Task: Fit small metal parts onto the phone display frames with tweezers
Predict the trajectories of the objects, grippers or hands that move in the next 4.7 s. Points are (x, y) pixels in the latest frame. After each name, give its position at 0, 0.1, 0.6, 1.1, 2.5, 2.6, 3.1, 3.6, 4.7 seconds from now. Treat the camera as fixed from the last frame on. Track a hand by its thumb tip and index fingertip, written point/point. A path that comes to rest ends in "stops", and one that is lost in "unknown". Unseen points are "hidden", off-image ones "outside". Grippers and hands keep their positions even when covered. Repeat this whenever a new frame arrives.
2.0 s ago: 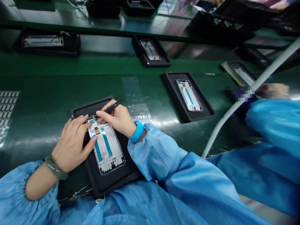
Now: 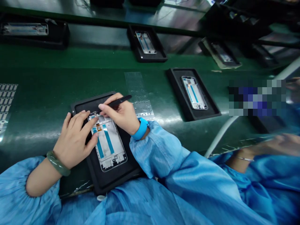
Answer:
black tweezers: (115, 103) (123, 96) (111, 98) (109, 100) (106, 102) (106, 102) (103, 103) (107, 99) (103, 104)
right hand: (101, 106)/(106, 104) (106, 97)/(110, 97) (96, 104)/(101, 101) (97, 107)/(98, 105) (94, 107)/(97, 105) (94, 107)/(97, 105) (94, 108)/(96, 106) (97, 105)/(98, 103) (95, 107)/(96, 106)

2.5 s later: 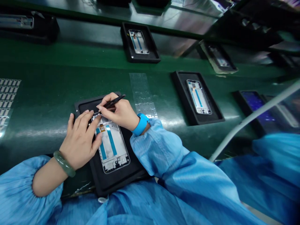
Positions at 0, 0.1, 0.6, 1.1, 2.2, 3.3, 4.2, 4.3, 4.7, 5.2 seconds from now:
black tweezers: (112, 103) (111, 103) (108, 104) (112, 100) (108, 105) hidden (112, 203) (139, 169) (161, 143) (162, 154)
black tray with phone frame: (140, 43) (140, 43) (140, 43) (140, 43) (140, 43) (122, 37) (107, 154) (110, 153) (112, 146) (112, 146)
clear plastic strip of metal parts: (143, 99) (143, 99) (143, 99) (143, 99) (143, 99) (143, 99) (143, 99) (143, 99) (143, 99) (153, 120)
left hand: (100, 133)/(101, 117) (100, 132)/(101, 117) (101, 133)/(100, 117) (100, 133)/(100, 117) (99, 133)/(100, 118) (73, 114)/(69, 101) (75, 116)/(74, 101) (77, 116)/(75, 101) (123, 141)/(133, 128) (151, 154)/(150, 142)
right hand: (99, 107)/(102, 106) (99, 107)/(102, 106) (98, 108)/(100, 106) (102, 105)/(103, 103) (100, 107)/(100, 107) (124, 61)/(122, 55) (116, 196)/(110, 184) (139, 163)/(130, 150) (155, 146)/(154, 130) (158, 152)/(154, 144)

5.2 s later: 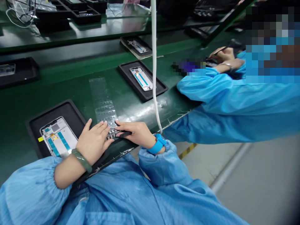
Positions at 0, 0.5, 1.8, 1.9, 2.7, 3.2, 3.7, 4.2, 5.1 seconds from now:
black tweezers: (123, 134) (125, 124) (126, 121) (126, 122) (127, 126) (123, 132) (129, 135) (164, 111) (134, 115)
clear plastic strip of metal parts: (105, 109) (105, 114) (115, 121) (116, 121) (116, 121) (116, 120) (116, 120) (102, 100) (102, 100)
left hand: (113, 138)/(112, 128) (109, 129)/(109, 132) (107, 126)/(109, 133) (108, 127)/(109, 133) (108, 128)/(112, 134) (109, 129)/(109, 138) (101, 122)/(114, 123) (106, 118)/(103, 110) (117, 133)/(118, 121)
right hand: (119, 134)/(115, 129) (111, 123)/(113, 126) (109, 124)/(113, 127) (110, 125)/(113, 127) (114, 132)/(112, 129) (112, 137)/(108, 130) (118, 138)/(109, 124) (157, 107)/(145, 113) (122, 116)/(129, 118)

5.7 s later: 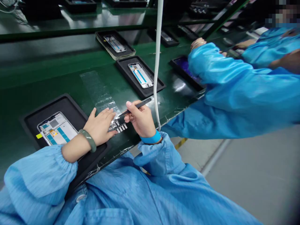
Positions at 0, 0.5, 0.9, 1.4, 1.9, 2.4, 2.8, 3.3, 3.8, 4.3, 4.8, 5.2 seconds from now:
black tweezers: (134, 108) (116, 111) (95, 102) (65, 104) (66, 106) (66, 105) (66, 107) (63, 97) (63, 103) (60, 108) (59, 110) (60, 111)
small metal part: hidden (94, 118) (76, 117) (54, 121) (57, 122) (58, 121) (58, 121) (57, 121) hidden hidden hidden hidden
left hand: (116, 129)/(117, 113) (96, 123)/(95, 127) (66, 135)/(58, 118) (63, 139)/(56, 125) (63, 140)/(57, 129) (63, 139)/(57, 128) (61, 137)/(61, 126) (64, 136)/(61, 125) stops
right hand: (127, 102)/(130, 108) (105, 105)/(109, 110) (77, 101)/(87, 106) (45, 106)/(60, 109) (48, 109)/(62, 110) (48, 110)/(62, 112) (48, 112)/(60, 112) (43, 100)/(56, 101) (50, 110)/(54, 109) (49, 112)/(52, 112) stops

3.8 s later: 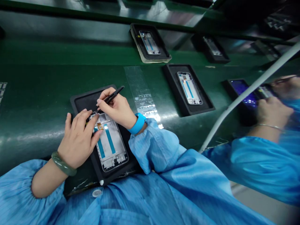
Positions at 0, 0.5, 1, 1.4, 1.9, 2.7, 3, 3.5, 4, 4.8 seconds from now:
black tweezers: (111, 97) (107, 102) (106, 103) (106, 105) (108, 102) (109, 100) (108, 101) (108, 102) (106, 102) (105, 104)
right hand: (98, 101)/(100, 100) (96, 104)/(97, 103) (96, 104)/(97, 104) (97, 105)/(96, 105) (96, 104)/(97, 104) (96, 102)/(98, 103) (96, 104)/(97, 104) (96, 104)/(96, 104) (94, 104)/(93, 102) (96, 105)/(94, 104)

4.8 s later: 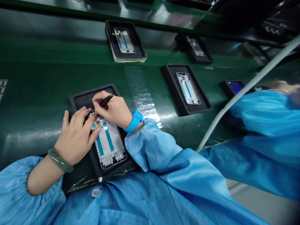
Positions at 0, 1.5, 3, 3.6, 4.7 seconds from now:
black tweezers: (104, 102) (102, 85) (184, 119) (188, 117) (172, 120)
black tray with phone frame: (105, 134) (105, 125) hidden (57, 24) hidden
pale-edged black tray with phone frame: (125, 42) (125, 42) (125, 42) (119, 34) (113, 132)
left hand: (99, 128)/(97, 114) (124, 123)/(123, 117) unknown
right hand: (95, 102)/(93, 102) (89, 93)/(93, 93) (170, 113)/(169, 113) (177, 110)/(174, 112) (164, 117)/(162, 119)

